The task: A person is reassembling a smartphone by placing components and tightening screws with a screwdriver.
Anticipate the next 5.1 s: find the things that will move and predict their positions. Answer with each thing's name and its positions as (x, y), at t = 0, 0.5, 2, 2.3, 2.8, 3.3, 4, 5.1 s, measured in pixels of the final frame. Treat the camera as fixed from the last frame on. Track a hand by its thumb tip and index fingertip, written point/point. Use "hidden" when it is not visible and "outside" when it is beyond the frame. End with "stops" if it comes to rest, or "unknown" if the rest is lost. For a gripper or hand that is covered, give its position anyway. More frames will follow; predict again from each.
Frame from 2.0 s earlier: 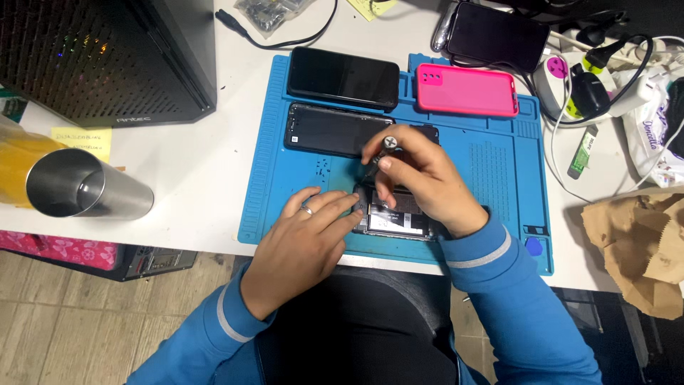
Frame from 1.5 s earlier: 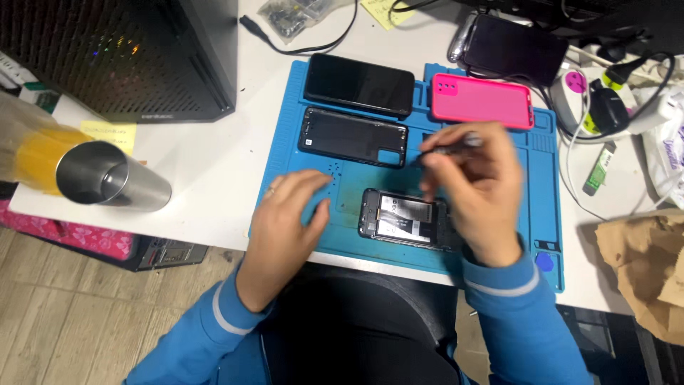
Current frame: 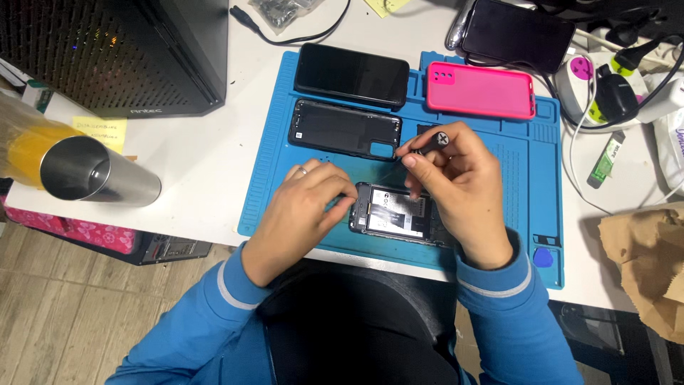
black precision screwdriver with silver cap: (415, 155) (418, 155) (404, 155) (401, 156) (400, 156) (391, 155) (387, 154) (393, 153)
left hand: (354, 201)/(351, 200) (358, 201)/(356, 199) (350, 211)/(350, 213) (348, 216)/(351, 211) stops
right hand: (405, 157)/(419, 152) (409, 158)/(423, 152) (395, 156)/(406, 151) (395, 156)/(405, 153) (393, 158)/(404, 153) (382, 155)/(379, 146) (378, 157)/(386, 150) (385, 156)/(386, 147)

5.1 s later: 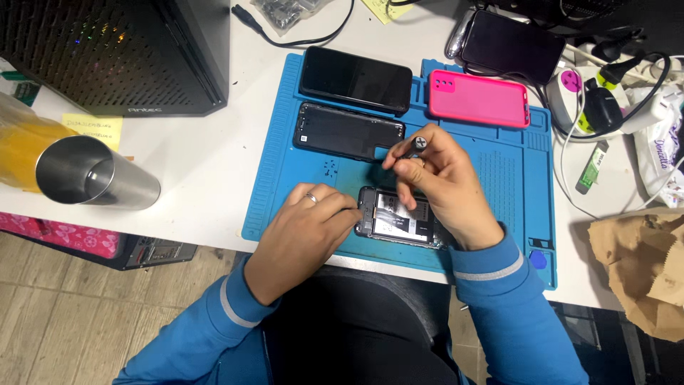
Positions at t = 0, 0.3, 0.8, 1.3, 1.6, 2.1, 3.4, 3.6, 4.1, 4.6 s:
black precision screwdriver with silver cap: (405, 159) (406, 161) (397, 163) (398, 166) (402, 163) (422, 150) (390, 171) (388, 177) (382, 176) (380, 179)
right hand: (397, 162)/(397, 153) (391, 167)/(409, 158) (405, 156)/(390, 145) (401, 165)/(389, 162) (395, 164)/(391, 156) (413, 151)/(420, 143) (384, 175)/(388, 164) (377, 184)/(382, 170) (379, 178)/(383, 169) (384, 170)/(371, 174)

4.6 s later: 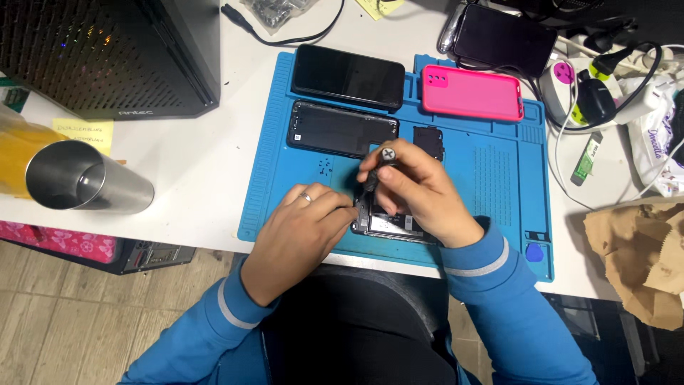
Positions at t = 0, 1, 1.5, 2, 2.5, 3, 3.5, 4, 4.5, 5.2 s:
black precision screwdriver with silver cap: (375, 176) (377, 180) (381, 181) (377, 183) (380, 184) (383, 184) (454, 153) (465, 152) stops
left hand: (350, 220)/(354, 218) (352, 220)/(355, 219) (351, 220)/(353, 220) (350, 221)/(354, 219) (351, 220)/(353, 220) (325, 191)/(331, 189) (322, 189)/(327, 188) (328, 192)/(328, 190) (370, 199)/(374, 198) (372, 200)/(375, 198)
right hand: (379, 167)/(366, 171) (380, 172)/(366, 163) (371, 187)/(376, 176) (379, 187)/(367, 173) (382, 182)/(374, 175) (374, 190)/(381, 180) (440, 153)/(456, 146) (452, 149)/(465, 144) stops

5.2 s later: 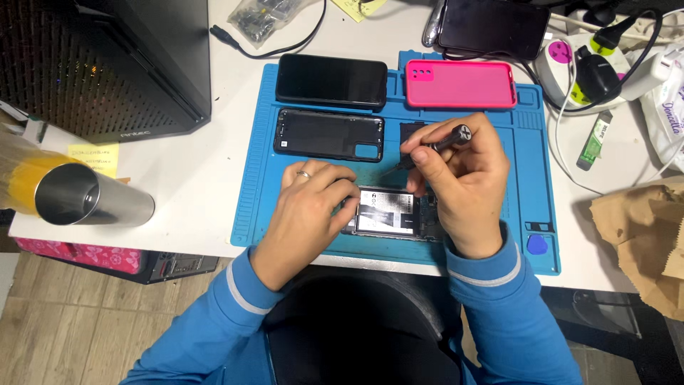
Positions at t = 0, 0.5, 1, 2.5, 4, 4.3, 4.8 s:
black precision screwdriver with silver cap: (431, 150) (433, 149) (431, 150) (377, 165) (363, 176) (352, 184) (361, 173)
left hand: (354, 200)/(358, 198) (350, 201)/(353, 198) (349, 207)/(354, 203) (342, 232)/(347, 223) stops
right hand: (416, 145)/(432, 138) (417, 145)/(432, 138) (416, 146)/(432, 140) (369, 165)/(369, 161) (355, 175)/(356, 166) (360, 174)/(346, 179) (369, 164)/(354, 167)

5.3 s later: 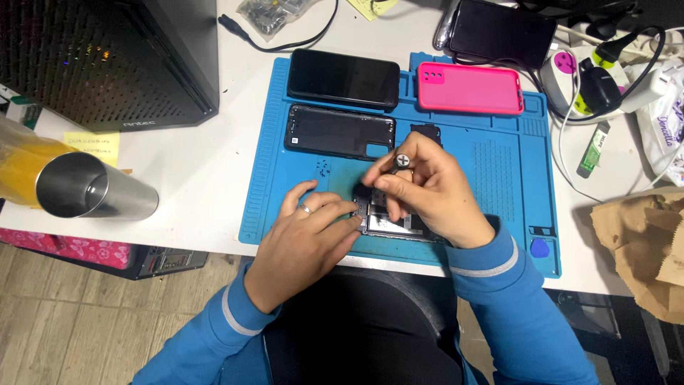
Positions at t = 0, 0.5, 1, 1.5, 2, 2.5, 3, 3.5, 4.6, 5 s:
black precision screwdriver with silver cap: (386, 178) (390, 172) (386, 178) (391, 179) (390, 184) (400, 169) (412, 165) (413, 164) stops
left hand: (356, 235)/(362, 222) (356, 236)/(361, 222) (356, 237)/(361, 223) (356, 238)/(361, 224) (356, 236)/(361, 223) (301, 188)/(309, 176) (321, 186)/(328, 182) (314, 186)/(321, 181) (312, 181)/(316, 181) (333, 201)/(340, 198)
right hand: (377, 180)/(391, 174) (386, 174)/(382, 163) (384, 178)/(375, 176) (381, 184)/(383, 176) (380, 190)/(384, 178) (385, 172)/(404, 168) (397, 169)/(418, 162) (398, 169)/(418, 164) stops

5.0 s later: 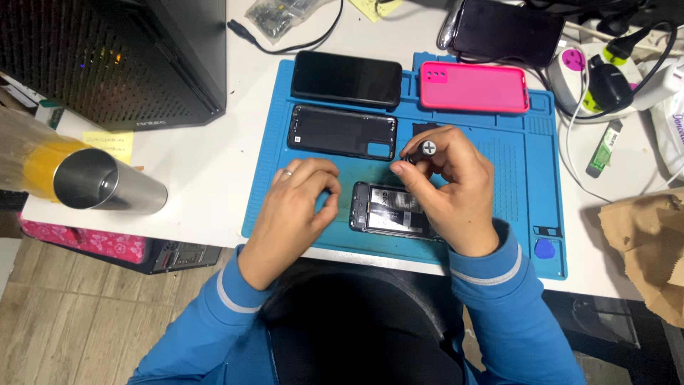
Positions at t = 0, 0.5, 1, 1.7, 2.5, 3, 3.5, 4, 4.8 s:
black precision screwdriver with silver cap: (411, 158) (411, 158) (411, 157) (412, 158) (373, 179) (371, 180) (367, 189) (363, 186) (358, 187)
left hand: (331, 197)/(337, 194) (349, 209)/(355, 208) (352, 207)/(355, 207) (345, 206)/(350, 204) (341, 224)/(345, 218) stops
right hand: (397, 161)/(415, 155) (395, 158)/(413, 155) (395, 160)/(415, 156) (396, 159)/(416, 155) (373, 177)/(373, 170) (371, 177)/(371, 170) (361, 194)/(361, 182) (356, 186)/(355, 175) (363, 183)/(350, 182)

